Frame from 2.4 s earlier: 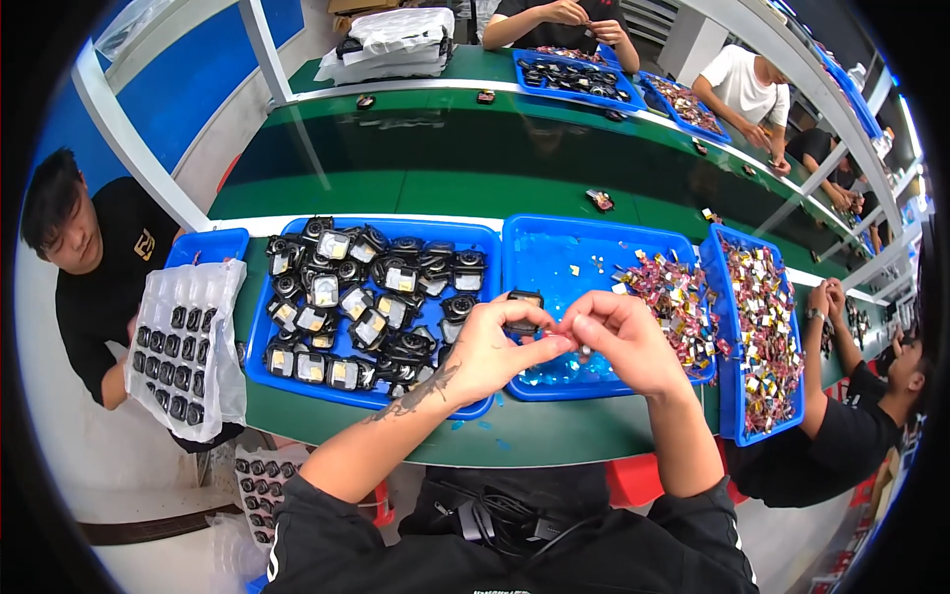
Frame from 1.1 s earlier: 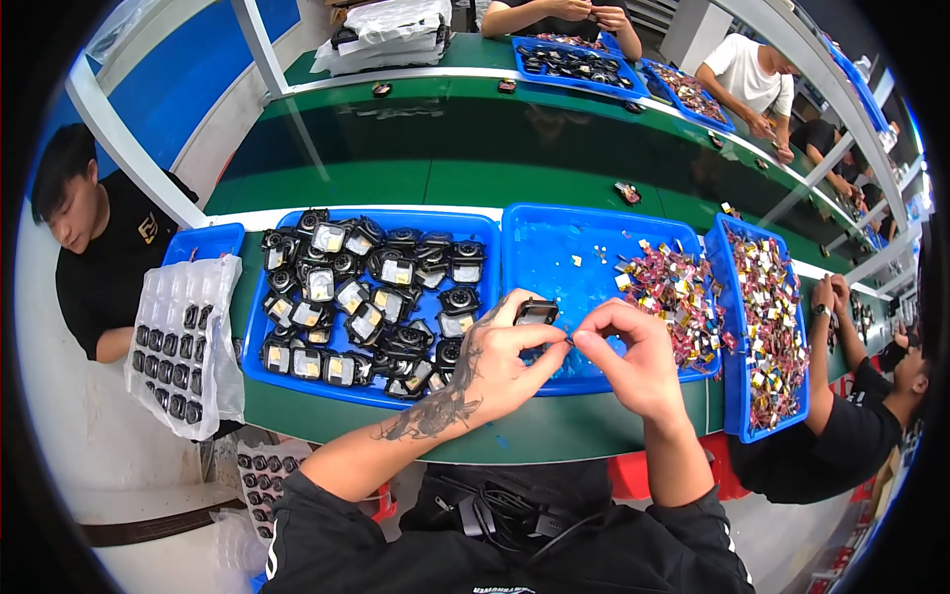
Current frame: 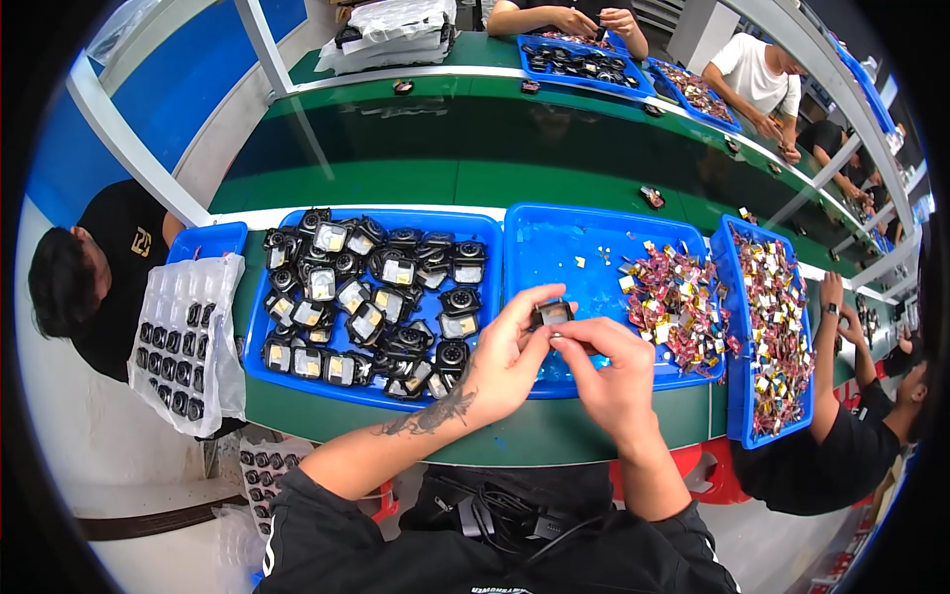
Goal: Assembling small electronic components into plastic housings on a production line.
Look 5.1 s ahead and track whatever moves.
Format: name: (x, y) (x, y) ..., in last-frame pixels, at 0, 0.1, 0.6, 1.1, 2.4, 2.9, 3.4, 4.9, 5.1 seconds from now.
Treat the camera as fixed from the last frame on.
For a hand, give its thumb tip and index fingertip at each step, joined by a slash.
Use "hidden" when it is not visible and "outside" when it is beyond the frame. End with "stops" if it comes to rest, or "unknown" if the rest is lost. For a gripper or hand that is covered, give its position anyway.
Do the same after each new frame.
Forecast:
black plastic housing: (552, 315) (548, 312) (560, 306) (579, 317) (569, 306) (578, 330) (596, 374) (586, 356) (587, 355)
red circuit board with wired battery: (555, 337) (547, 330) hidden hidden (581, 341) (589, 357) (604, 398) (598, 371) (597, 372)
left hand: (549, 331)/(560, 290) (547, 329)/(559, 291) (554, 325)/(566, 292) (563, 341)/(575, 303) (548, 325)/(564, 287) (554, 355)/(582, 334) (570, 402)/(588, 387) (579, 381)/(596, 340) (581, 381)/(597, 343)
right hand: (561, 343)/(560, 328) (558, 335)/(557, 321) (571, 331)/(574, 313) (580, 335)/(581, 323) (583, 346)/(594, 325) (595, 368)/(597, 352) (608, 403)/(611, 394) (597, 373)/(629, 343) (596, 370)/(626, 334)

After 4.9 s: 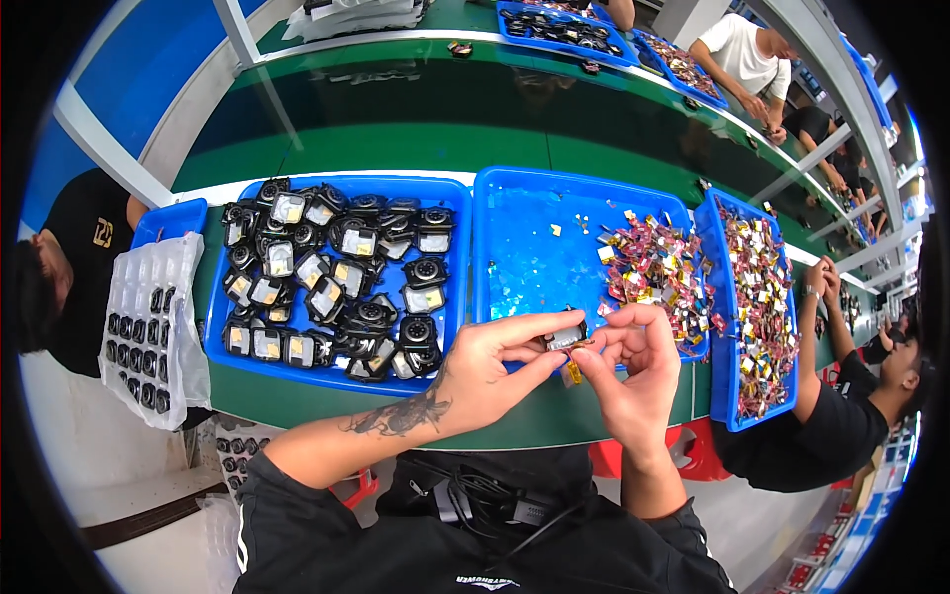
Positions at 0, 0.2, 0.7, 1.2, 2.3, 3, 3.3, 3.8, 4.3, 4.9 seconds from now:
black plastic housing: (564, 336) (565, 334) (550, 320) (570, 155) (587, 153) stops
black plastic housing: (425, 272) (425, 272) (425, 272) hidden (512, 243) (509, 286) (508, 283) (521, 282) (547, 292) (552, 295)
red circuit board with wired battery: (577, 352) (577, 353) (557, 344) (573, 164) (593, 159) stops
red circuit board with wired battery: hidden hidden hidden hidden (602, 287) (542, 328) (546, 321) (557, 339) (537, 342) (540, 345)
left hand: (556, 359)/(574, 314) (558, 359)/(575, 318) (553, 341)/(560, 277) (438, 286)/(452, 247) (536, 280)/(549, 265) (544, 323)/(540, 310) (546, 319)/(546, 317) (519, 300)/(542, 254) (531, 322)/(548, 275) (531, 322)/(548, 279)
right hand: (576, 351)/(610, 319) (574, 347)/(607, 309) (567, 336)/(586, 290) (576, 170)/(585, 143) (616, 264)/(617, 259) (557, 307)/(563, 300) (582, 310)/(578, 286) (569, 326)/(573, 310) (552, 315)/(555, 303) (549, 316)/(554, 308)

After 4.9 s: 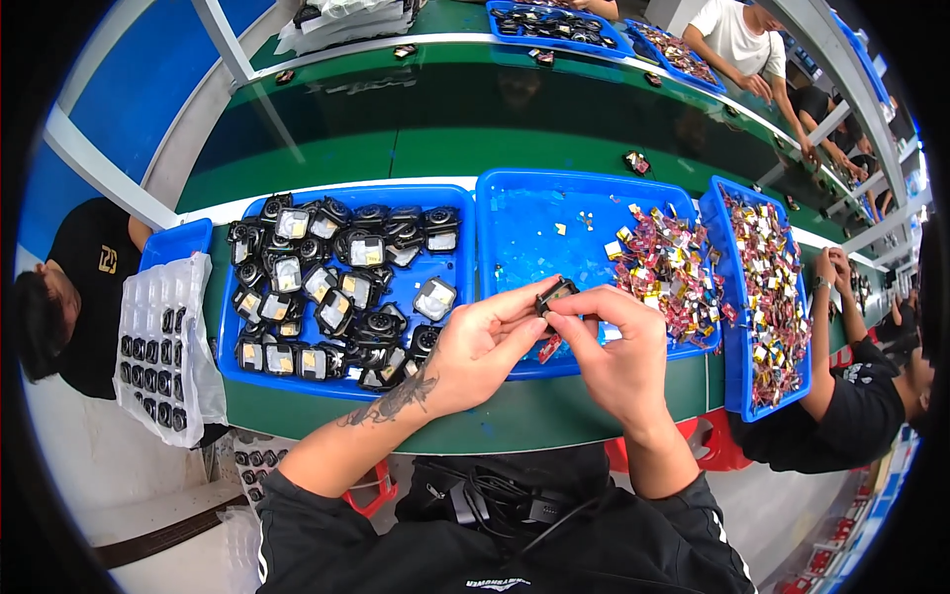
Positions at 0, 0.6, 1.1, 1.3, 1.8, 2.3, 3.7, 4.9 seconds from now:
black plastic housing: (558, 296) (565, 291) (569, 286) (555, 306) (570, 320) (573, 344) (561, 327) (572, 135)
black plastic housing: (435, 298) (435, 298) (435, 298) (435, 298) (435, 298) (435, 298) (435, 298) (455, 270)
red circuit board with wired battery: (549, 346) (569, 333) (576, 319) (559, 355) (593, 347) (599, 352) (559, 339) (573, 140)
left hand: (539, 324)/(554, 279) (531, 309)/(548, 266) (531, 319)/(557, 288) (542, 336)/(555, 314) (546, 343)/(558, 326) (538, 354)/(548, 342) (560, 351)/(563, 293) (465, 268)/(455, 259)
right hand: (556, 316)/(561, 308) (579, 322)/(585, 301) (574, 319)/(584, 306) (561, 366)/(580, 319) (588, 355)/(591, 338) (589, 357)/(596, 348) (573, 344)/(597, 304) (593, 142)/(601, 135)

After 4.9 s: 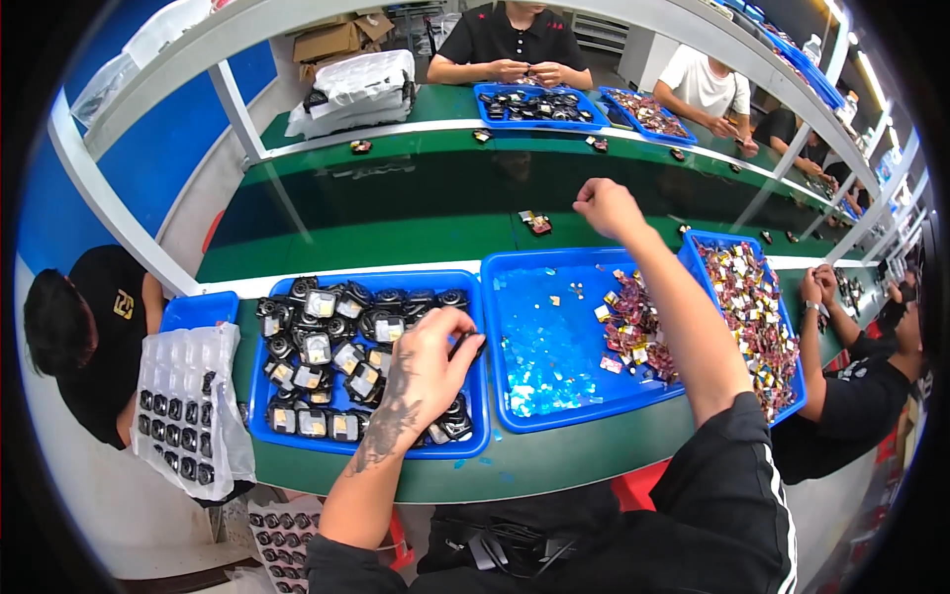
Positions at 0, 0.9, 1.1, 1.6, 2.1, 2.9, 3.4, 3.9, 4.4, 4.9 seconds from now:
black plastic housing: (466, 343) (492, 353) (510, 348) (498, 347) (496, 342) (498, 342) (498, 343) (521, 363) (531, 366) (528, 376)
red circuit board with wired battery: hidden hidden hidden hidden hidden (653, 316) (649, 329) (564, 394) (561, 383) (551, 417)
left hand: (473, 340)/(464, 334) (523, 369)/(531, 346) (540, 385)/(554, 353) (520, 368)/(536, 350) (522, 363)/(535, 348) (525, 364)/(535, 353) (530, 372)/(538, 355) (551, 393)/(554, 393) (552, 395)/(554, 386) (555, 397)/(567, 395)
right hand: (574, 216)/(581, 208) (654, 293)/(654, 287) (632, 319)/(630, 304) (628, 316)/(631, 300) (619, 317)/(614, 311) (660, 321)/(662, 312) (656, 325)/(652, 317) (571, 406)/(565, 389) (565, 369)/(570, 366) (564, 385)/(552, 377)

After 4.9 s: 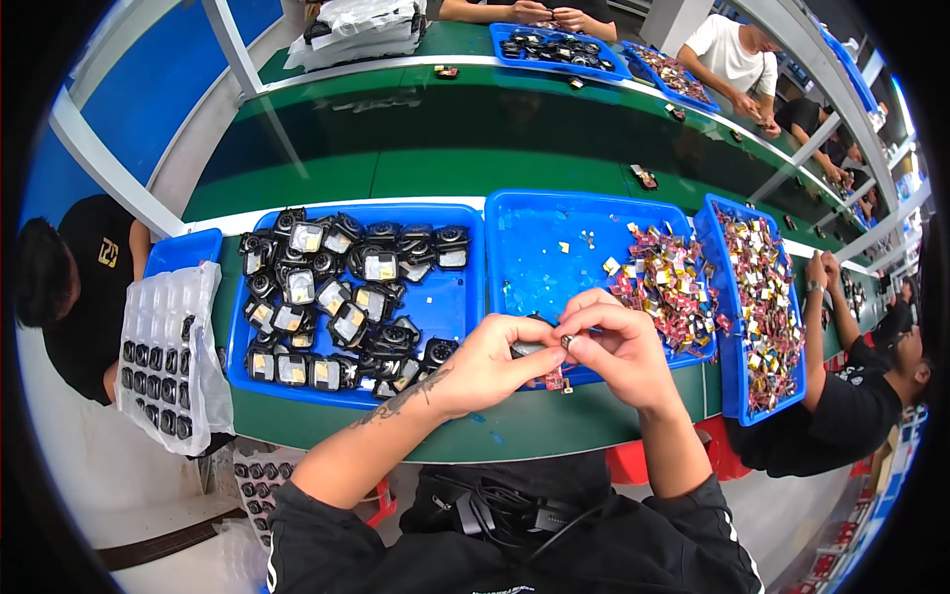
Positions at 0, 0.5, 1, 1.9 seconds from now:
black plastic housing: (534, 330) (529, 302) (563, 303) (563, 306)
red circuit board with wired battery: (555, 377) (529, 340) (551, 335) (549, 340)
left hand: (561, 355)/(574, 355) (529, 304)/(539, 285) (543, 328)/(550, 295) (545, 333)/(550, 299)
right hand: (572, 344)/(560, 333) (544, 340)/(544, 325) (564, 325)/(569, 311) (562, 324)/(567, 318)

